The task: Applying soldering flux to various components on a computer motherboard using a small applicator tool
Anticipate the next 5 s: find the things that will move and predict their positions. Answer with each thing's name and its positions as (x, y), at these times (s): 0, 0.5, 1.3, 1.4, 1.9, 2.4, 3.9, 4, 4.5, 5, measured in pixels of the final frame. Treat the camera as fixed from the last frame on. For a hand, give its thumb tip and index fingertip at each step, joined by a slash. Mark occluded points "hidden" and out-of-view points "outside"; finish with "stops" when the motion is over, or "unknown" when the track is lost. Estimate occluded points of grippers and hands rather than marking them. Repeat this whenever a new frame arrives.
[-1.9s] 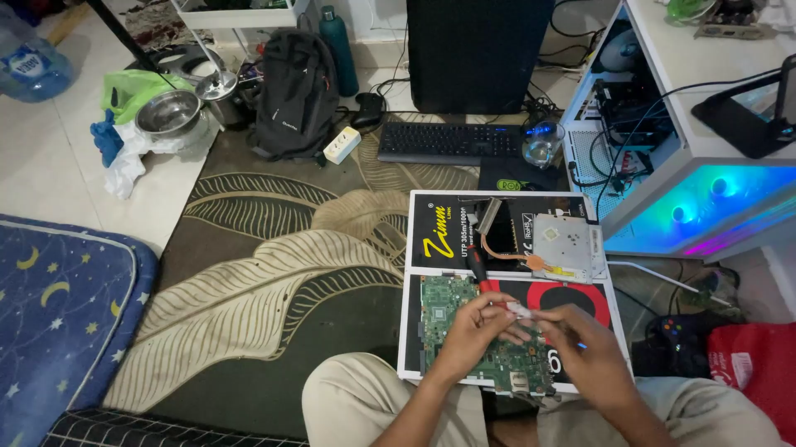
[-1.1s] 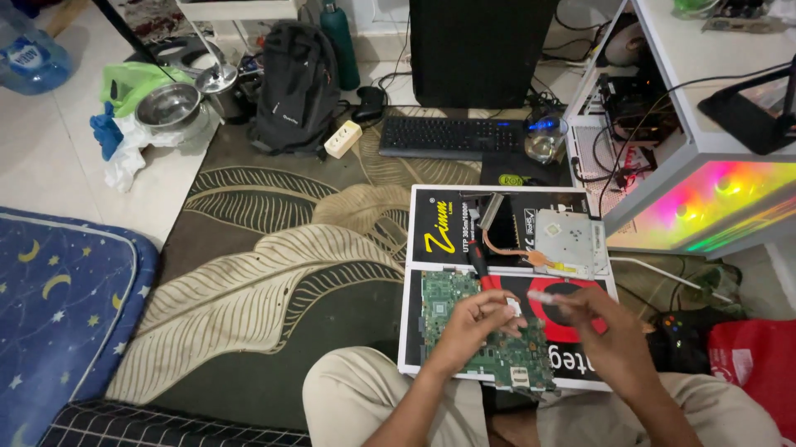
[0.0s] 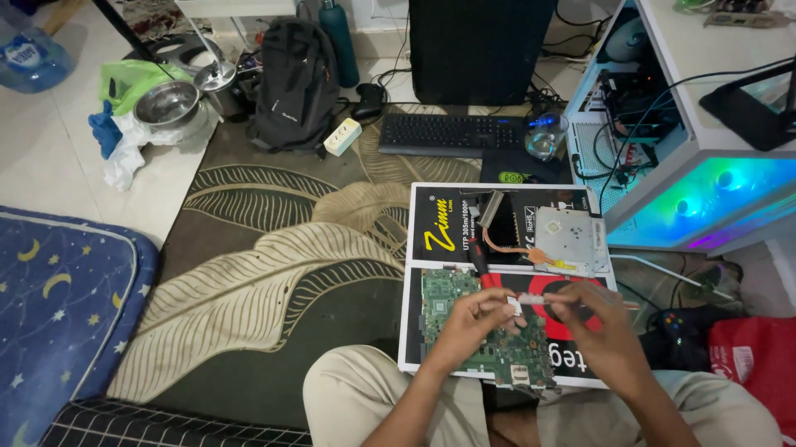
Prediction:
right hand: (552, 310)/(547, 306) (550, 324)/(544, 323) (552, 316)/(547, 312) (566, 310)/(559, 299) (548, 323)/(543, 318) (554, 315)/(546, 311) (553, 312)/(546, 306) (548, 318)/(540, 314) (560, 309)/(552, 308) (553, 323)/(548, 315)

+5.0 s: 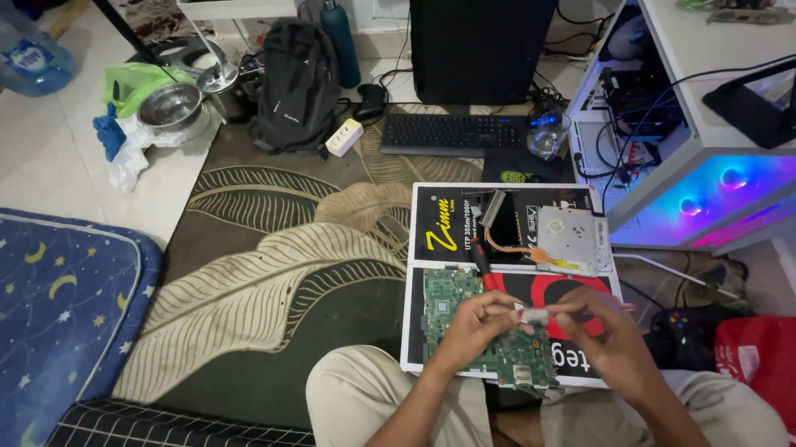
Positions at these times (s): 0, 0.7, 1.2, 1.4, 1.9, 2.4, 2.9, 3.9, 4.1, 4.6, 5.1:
toothbrush with red and white bristles: (560, 313) (560, 304) (552, 321) (561, 310) (550, 316) (561, 294) (559, 304) (565, 310) (562, 312) (556, 324) (555, 318)
left hand: (518, 317)/(524, 308) (505, 315)/(510, 302) (510, 321)/(516, 307) (504, 316)/(507, 303) (508, 322)/(514, 307) (504, 313)/(503, 306) (515, 316)/(519, 308) (520, 318)/(526, 301) (515, 306)/(522, 287) (519, 317)/(529, 319) (512, 310)/(514, 311)
right hand: (555, 324)/(550, 316) (557, 314)/(548, 310) (546, 334)/(541, 330) (559, 318)/(555, 315) (543, 326)/(536, 323) (562, 305)/(554, 297) (556, 314)/(548, 306) (549, 310)/(540, 325) (546, 314)/(539, 306) (543, 329)/(538, 322) (554, 319)/(548, 321)

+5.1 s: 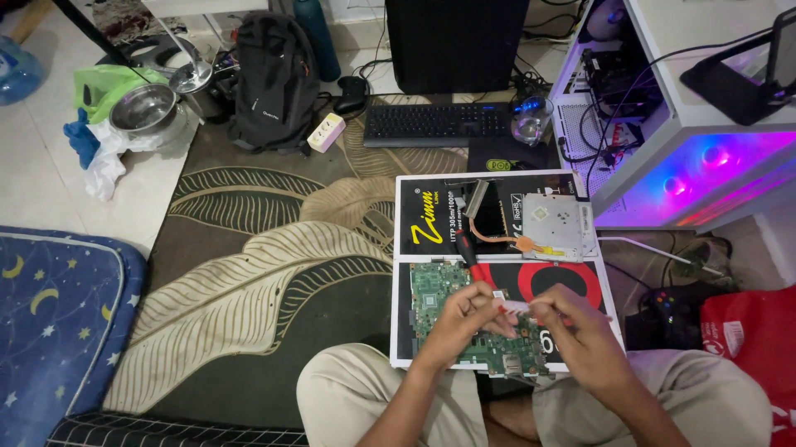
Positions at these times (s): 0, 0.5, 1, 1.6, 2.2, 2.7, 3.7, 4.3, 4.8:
toothbrush with red and white bristles: (540, 310) (554, 298) (534, 314) (533, 312) (551, 296) (547, 318) (531, 299) (546, 287) (535, 298)
small circuit card with white label: (500, 297) (504, 305) (500, 305) (505, 306) (520, 309) (520, 311) (498, 285) (503, 294) (505, 298)
left hand: (497, 304)/(500, 305) (504, 310)/(505, 316) (498, 314)/(500, 313) (498, 308)/(496, 307) (517, 316)/(513, 311) (518, 325)/(517, 313) (493, 295)/(498, 291) (500, 299)/(498, 298) (500, 307)/(502, 308)
right hand: (538, 311)/(533, 313) (555, 301)/(554, 300) (531, 320)/(525, 320) (530, 317)/(531, 317) (538, 301)/(534, 289) (534, 322)/(533, 319) (519, 311)/(520, 301) (546, 293)/(552, 295) (542, 308)/(545, 307)

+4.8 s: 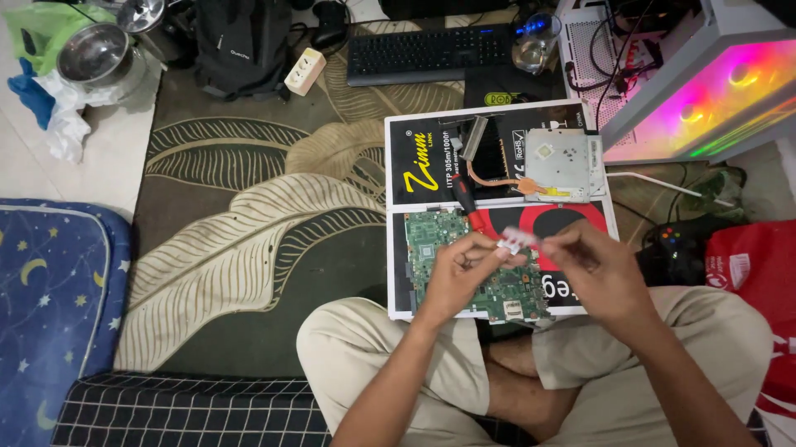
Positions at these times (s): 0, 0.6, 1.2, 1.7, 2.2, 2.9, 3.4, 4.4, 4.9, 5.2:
toothbrush with red and white bristles: (541, 245) (556, 232) (559, 235) (570, 233) (560, 248) (556, 248) (552, 250) (544, 249) (548, 234) (549, 236)
left hand: (503, 256)/(505, 257) (505, 258)/(506, 258) (506, 256)/(507, 251) (520, 256)/(517, 238) (519, 253)/(513, 240) (524, 260)/(516, 240) (529, 278)/(523, 242) (515, 255)/(515, 241) (505, 249)/(508, 235) (503, 247)/(500, 236)
right hand: (549, 254)/(552, 254) (563, 243)/(565, 243) (565, 235)/(560, 242) (534, 241)/(534, 239) (528, 246)/(523, 237) (532, 244)/(531, 261) (528, 253)/(546, 273) (536, 253)/(536, 248) (558, 241)/(549, 236) (558, 249)/(559, 243)

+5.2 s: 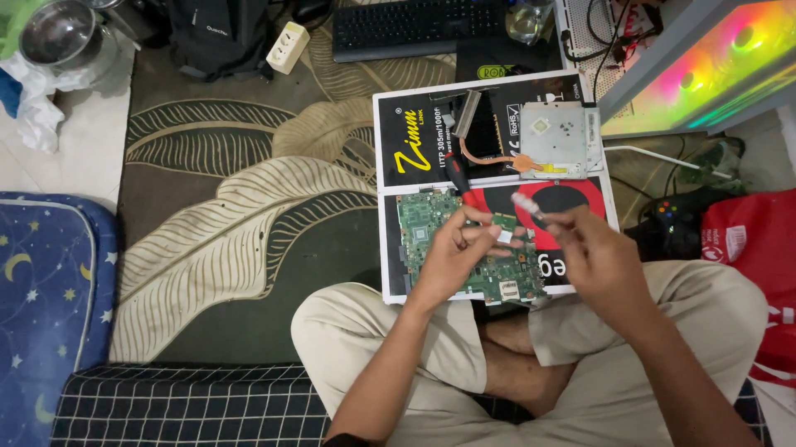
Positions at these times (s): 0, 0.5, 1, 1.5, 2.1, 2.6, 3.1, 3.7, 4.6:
toothbrush with red and white bristles: (545, 217) (536, 235) (550, 224) (533, 217) (532, 232) (539, 232) (546, 211) (570, 218) (548, 224)
small circuit card with white label: (505, 230) (508, 236) (504, 229) (515, 238) (496, 223) (502, 220) (500, 228) (527, 229) (508, 228)
left hand: (497, 230)/(494, 219) (496, 237)/(494, 230) (493, 231)/(489, 226) (504, 232)/(512, 223) (492, 228)/(487, 226) (493, 223)/(495, 221) (492, 229)/(491, 225) (497, 230)/(507, 218) (504, 237)/(505, 229)
right hand: (554, 231)/(554, 225) (550, 247)/(549, 244) (541, 236)/(551, 218) (520, 235)/(524, 226) (537, 242)/(545, 238) (548, 241)/(549, 239) (553, 220)/(559, 219) (543, 238)/(537, 228) (524, 244)/(517, 234)

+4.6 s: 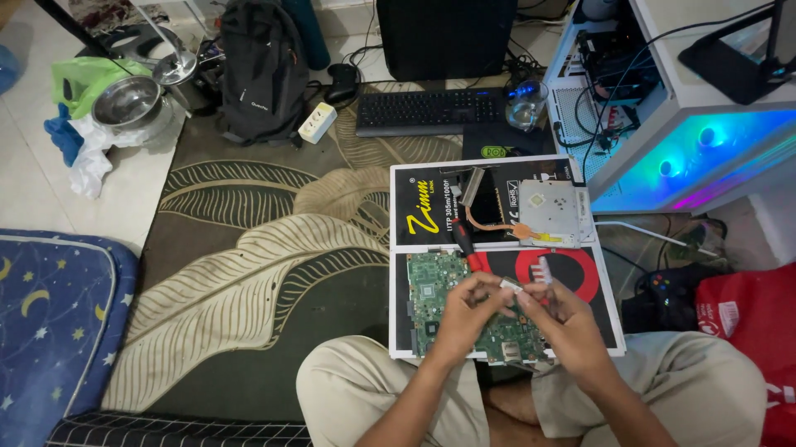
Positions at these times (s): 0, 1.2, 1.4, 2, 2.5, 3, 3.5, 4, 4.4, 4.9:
toothbrush with red and white bristles: (546, 286) (562, 282) (560, 299) (594, 236) (573, 302) (500, 295) (543, 303) (574, 359) (591, 343) (539, 345)
small circuit card with white label: (510, 287) (501, 288) (530, 306) (574, 241) (558, 247) stops
green laptop motherboard: (471, 317) (471, 317) (471, 317) (471, 317) (471, 317) (469, 325) (471, 333) (468, 335) (479, 337) (487, 312)
red and black screwdriver: (470, 255) (470, 255) (470, 255) (470, 255) (470, 255) (486, 277) (518, 298) stops
left hand: (507, 295)/(507, 288) (500, 292)/(495, 280) (531, 316)/(527, 303) (383, 335)/(384, 349) (425, 344)/(411, 336) (444, 352)/(416, 316) (437, 353)/(415, 316) (433, 355)/(413, 332) (443, 343)/(443, 326) (456, 309)/(449, 287)
right hand: (525, 303)/(518, 294) (572, 292)/(563, 284) (541, 316)/(540, 309) (577, 243)/(577, 244) (573, 315)/(566, 308) (495, 307)/(503, 302) (533, 317)/(547, 301) (537, 373)/(541, 357) (578, 364)/(580, 332) (569, 359)/(561, 340)

